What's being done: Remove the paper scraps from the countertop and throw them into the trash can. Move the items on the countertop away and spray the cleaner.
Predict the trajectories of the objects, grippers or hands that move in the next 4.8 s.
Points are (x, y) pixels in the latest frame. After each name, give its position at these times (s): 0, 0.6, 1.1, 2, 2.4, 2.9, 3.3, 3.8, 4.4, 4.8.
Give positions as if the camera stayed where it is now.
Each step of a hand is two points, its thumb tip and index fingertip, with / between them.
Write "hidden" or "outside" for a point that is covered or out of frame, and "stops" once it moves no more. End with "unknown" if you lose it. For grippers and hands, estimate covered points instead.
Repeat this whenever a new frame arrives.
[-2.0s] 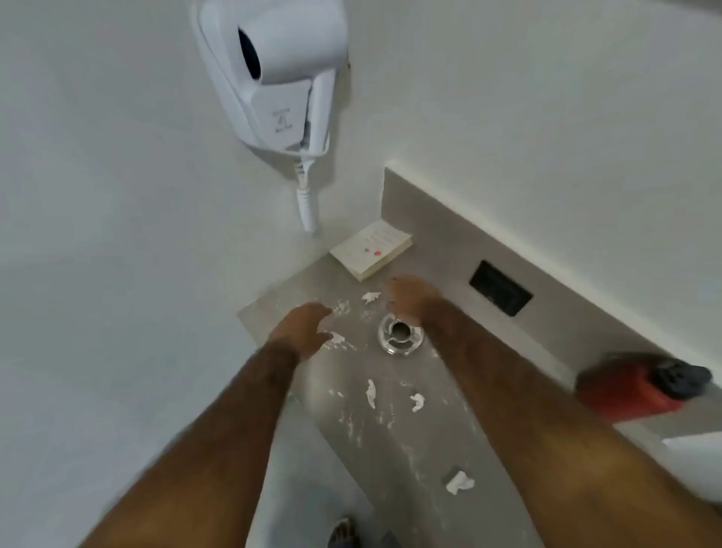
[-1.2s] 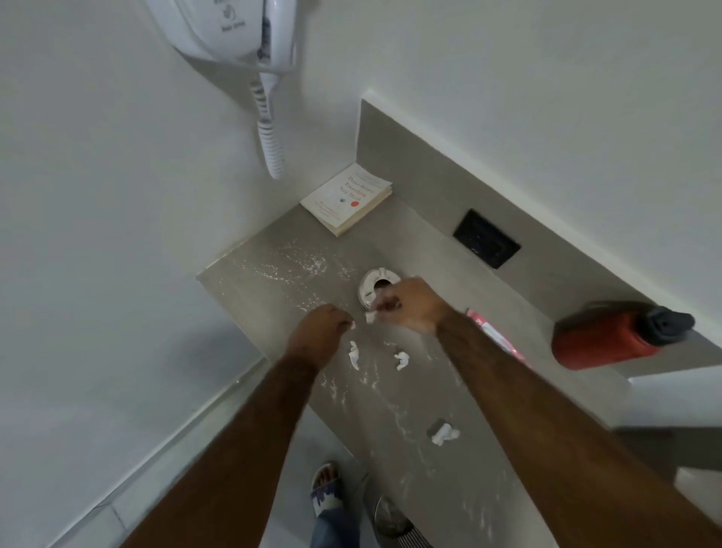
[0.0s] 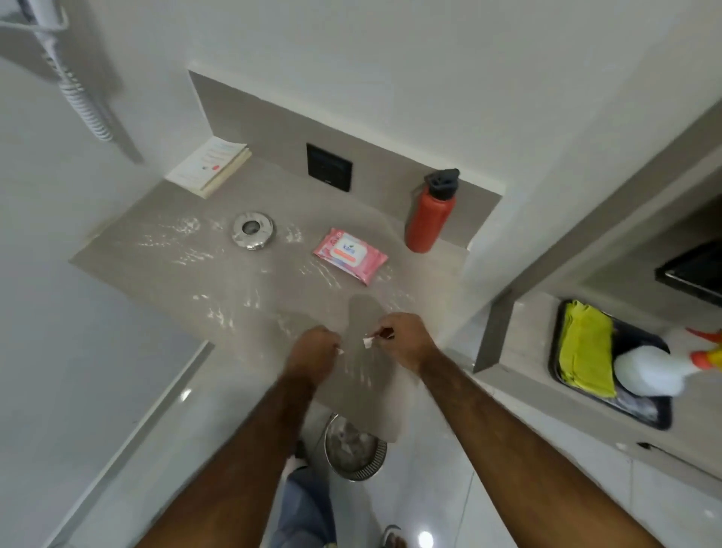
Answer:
white paper scrap: (368, 341) (424, 490) (379, 455) hidden hidden hidden hidden hidden hidden hidden
white paper scrap: (340, 351) (402, 492) (359, 455) hidden hidden hidden hidden hidden hidden hidden
round steel ashtray: (253, 229) (253, 229) (253, 229) (253, 229) (253, 229) (253, 229) (255, 228) (224, 158) (216, 146) (216, 146)
left hand: (335, 349)/(341, 347) (405, 500)/(415, 497) (362, 459)/(364, 455) (345, 475)/(312, 457) (311, 357)/(273, 331) (309, 288)/(285, 263) (262, 249)/(255, 234) (227, 175)/(221, 163) (340, 227)/(321, 211) (362, 261)/(329, 221)
right hand: (375, 343)/(371, 338) (428, 502)/(424, 490) (379, 457)/(379, 452) (422, 442)/(433, 416) (384, 341)/(407, 304) (361, 291)/(399, 265) (362, 293)/(399, 269) (363, 295)/(399, 269) (365, 293)/(399, 268) (370, 292)/(399, 267)

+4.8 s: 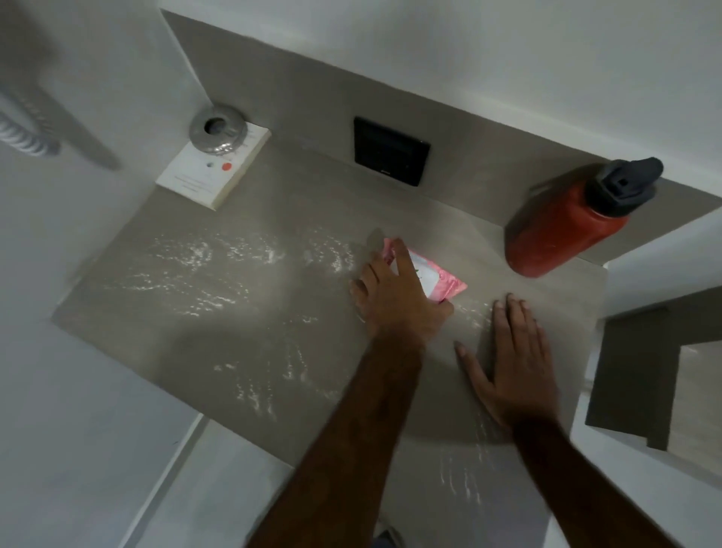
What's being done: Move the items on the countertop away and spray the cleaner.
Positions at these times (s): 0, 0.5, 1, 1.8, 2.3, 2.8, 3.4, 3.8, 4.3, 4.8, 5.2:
pink wet wipes pack: (425, 275) (211, 176) (201, 176) stops
red water bottle: (575, 220) (575, 220) (575, 220) (365, 156) (265, 104) (271, 108) stops
white spray bottle with yellow trigger: outside outside outside outside outside outside outside outside outside (370, 409) (335, 402)
left hand: (450, 302)/(394, 240) (239, 188)/(177, 161) (407, 239)/(373, 185) (400, 205)/(374, 178) (305, 132)/(266, 115) (456, 336)/(414, 294) outside outside (608, 373)/(597, 332) (216, 323)/(162, 327) (212, 319)/(162, 326)
right hand: (462, 346)/(502, 303) (462, 346)/(503, 301) (476, 336)/(535, 306) (475, 337)/(535, 308) (475, 337)/(534, 306) (499, 345)/(543, 312) outside outside outside (308, 336)/(324, 345) (263, 301)/(273, 341)

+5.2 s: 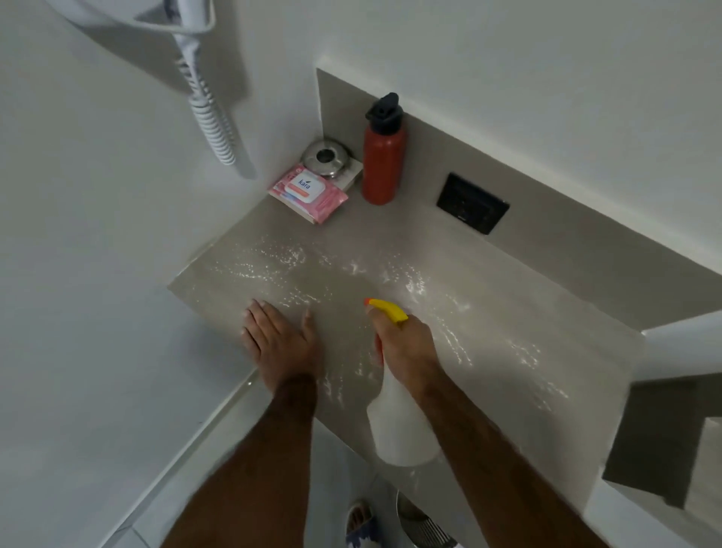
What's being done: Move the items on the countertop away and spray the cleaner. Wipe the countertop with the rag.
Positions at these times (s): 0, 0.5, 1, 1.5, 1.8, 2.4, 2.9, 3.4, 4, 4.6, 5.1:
white spray bottle with yellow trigger: (398, 401) (495, 433) (470, 522) (544, 517) outside outside outside outside outside hidden hidden
yellow rag: outside outside outside outside outside outside outside outside outside (393, 401) (326, 372)
left hand: (304, 312)/(260, 309) (304, 313)/(259, 308) (305, 314)/(260, 309) (311, 319)/(264, 313) (486, 420)/(454, 371) outside outside outside outside (378, 387)/(373, 369) (399, 385)/(347, 358)
right hand: (373, 304)/(365, 338) (483, 336)/(467, 354) (424, 406)/(439, 450) (554, 419)/(527, 450) (679, 481)/(635, 482) outside outside outside outside (449, 424)/(468, 432) (424, 341)/(441, 319)

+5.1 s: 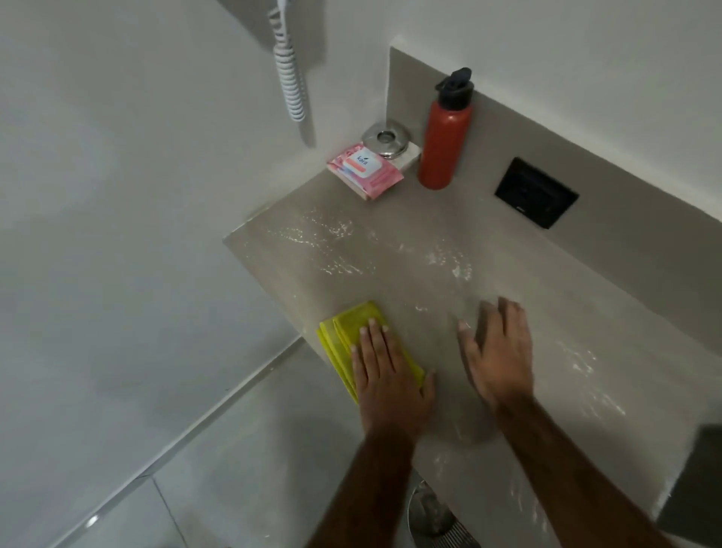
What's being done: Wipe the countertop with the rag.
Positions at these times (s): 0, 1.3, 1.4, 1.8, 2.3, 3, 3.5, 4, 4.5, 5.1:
yellow rag: (359, 342) (284, 231) (294, 220) (404, 370) (394, 223) (320, 292) (445, 211) (583, 346) (549, 309) (575, 399)
left hand: (433, 365)/(382, 331) (318, 258)/(296, 234) (337, 245)/(313, 224) (410, 437)/(418, 379) (429, 255)/(410, 227) (344, 331)/(327, 301) (477, 245)/(463, 214) (551, 332)/(543, 298) (450, 303)/(433, 271) (446, 310)/(431, 279)
right hand: (466, 325)/(486, 307) (463, 319)/(492, 296) (463, 319)/(492, 296) (546, 339)/(570, 315) (600, 380)/(642, 365) (613, 382)/(642, 366) (610, 382)/(641, 366) (612, 353)/(635, 333) (533, 305)/(562, 279) (569, 384)/(608, 372)

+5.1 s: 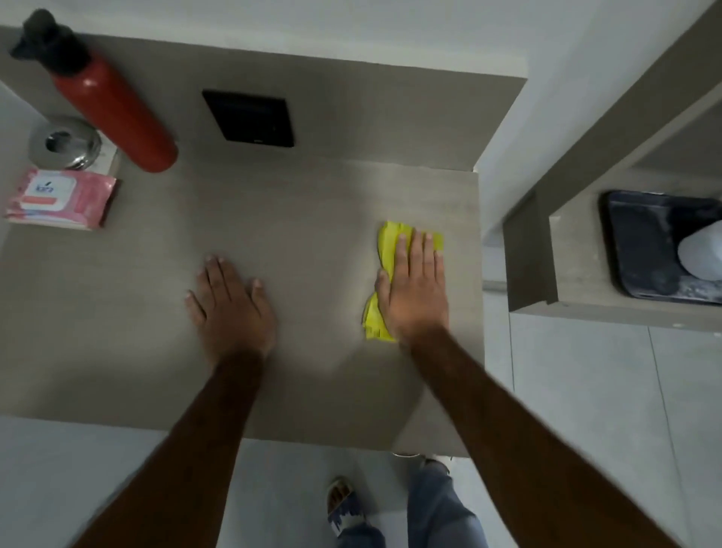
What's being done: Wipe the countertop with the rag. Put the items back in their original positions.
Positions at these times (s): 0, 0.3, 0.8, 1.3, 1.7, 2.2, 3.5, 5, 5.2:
red water bottle: (104, 99) (104, 99) (104, 99) (104, 99) (104, 99) (104, 99) hidden (96, 86) (105, 93)
yellow rag: (400, 279) (333, 196) (424, 206) (450, 383) (467, 488) (572, 518) outside hidden hidden
left hand: (253, 286)/(220, 267) (252, 285)/(218, 266) (253, 284)/(218, 264) (253, 286)/(218, 266) (450, 383)/(432, 356) (526, 433)/(526, 417) (649, 217)/(639, 196) (153, 295)/(110, 278) (152, 296)/(109, 277)
right hand: (385, 273)/(406, 241) (326, 201)/(322, 167) (414, 204)/(437, 174) (433, 357)/(461, 318) (452, 426)/(455, 380) (494, 460)/(504, 394) (666, 273)/(672, 251) (67, 119)/(124, 91) (74, 123)/(130, 97)

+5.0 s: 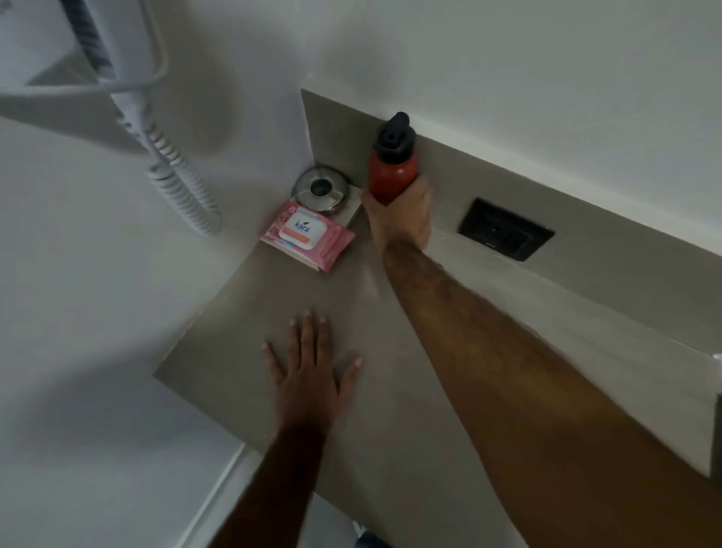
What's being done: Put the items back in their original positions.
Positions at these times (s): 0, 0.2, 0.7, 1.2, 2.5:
round steel ashtray: (322, 190) (322, 190) (322, 190) (322, 190) (350, 202)
red water bottle: (394, 169) (402, 180) (611, 351) outside (643, 319)
left hand: (355, 359)/(321, 322) (353, 359)/(320, 322) (353, 362)/(321, 328) (356, 363)/(322, 325) (340, 260)/(284, 216)
right hand: (362, 191)/(409, 177) (371, 199)/(416, 186) (560, 354)/(614, 339) (672, 319)/outside (363, 229)/(345, 201)

